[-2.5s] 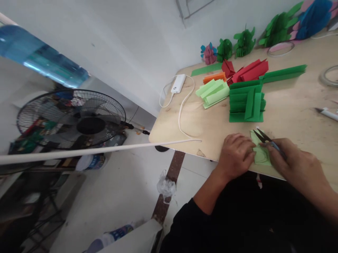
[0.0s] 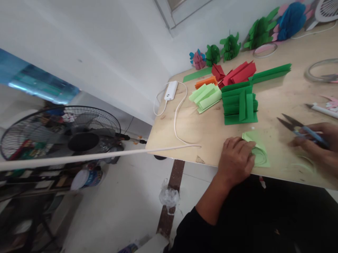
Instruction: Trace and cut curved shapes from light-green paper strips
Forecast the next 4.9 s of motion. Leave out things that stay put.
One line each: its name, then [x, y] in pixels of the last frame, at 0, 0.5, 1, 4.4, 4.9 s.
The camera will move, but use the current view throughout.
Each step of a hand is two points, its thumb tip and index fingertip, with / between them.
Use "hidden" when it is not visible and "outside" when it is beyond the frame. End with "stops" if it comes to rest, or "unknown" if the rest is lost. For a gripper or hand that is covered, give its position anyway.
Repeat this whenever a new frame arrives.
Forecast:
blue-handled thread snips: [289, 131] [314, 130] [275, 129] [315, 141] [302, 147]
light-green paper strip with traced curves: [256, 148] [255, 147] [256, 148] [263, 140] [251, 137]
left hand: [254, 157]/[255, 144] [254, 157]/[255, 145] [254, 157]/[256, 146] [276, 145]/[272, 157] [261, 139]/[260, 147]

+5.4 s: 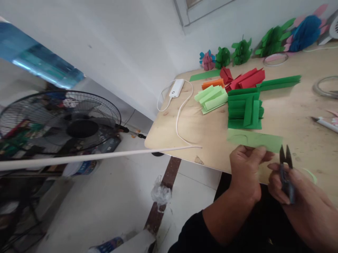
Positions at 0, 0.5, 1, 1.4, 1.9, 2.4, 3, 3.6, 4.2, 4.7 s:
blue-handled thread snips: [292, 165] [280, 170] [279, 168] [279, 167] [278, 167] [279, 168] [280, 169] [280, 169] [279, 170] [279, 172]

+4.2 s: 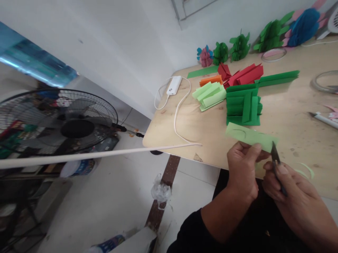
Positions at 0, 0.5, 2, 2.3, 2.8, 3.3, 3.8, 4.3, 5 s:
blue-handled thread snips: [278, 166] [278, 168] [279, 171] [278, 171] [279, 174] [279, 176] [279, 176] [278, 174] hidden
light-green paper strip with traced curves: [252, 137] [252, 137] [250, 143] [250, 142] [250, 142] [250, 144] [251, 143] [252, 146] [253, 146]
left hand: [264, 143]/[258, 149] [266, 141]/[264, 145] [271, 149]/[274, 154] [270, 149]/[270, 154] [269, 151]/[266, 152] [272, 154]/[267, 157] [270, 156]/[267, 157] [274, 158]/[268, 161] [270, 158]/[267, 160]
right hand: [277, 167]/[273, 183] [276, 169]/[276, 189] [277, 171]/[277, 185] [277, 172]/[271, 181] [276, 177]/[277, 189] [278, 177]/[283, 194] [278, 179]/[282, 194] [278, 175]/[280, 191] unknown

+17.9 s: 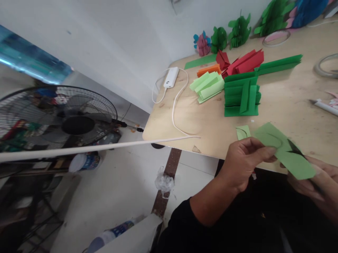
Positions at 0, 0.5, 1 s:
left hand: [284, 147]/[270, 151] [283, 144]/[269, 152] [297, 147]/[282, 150]

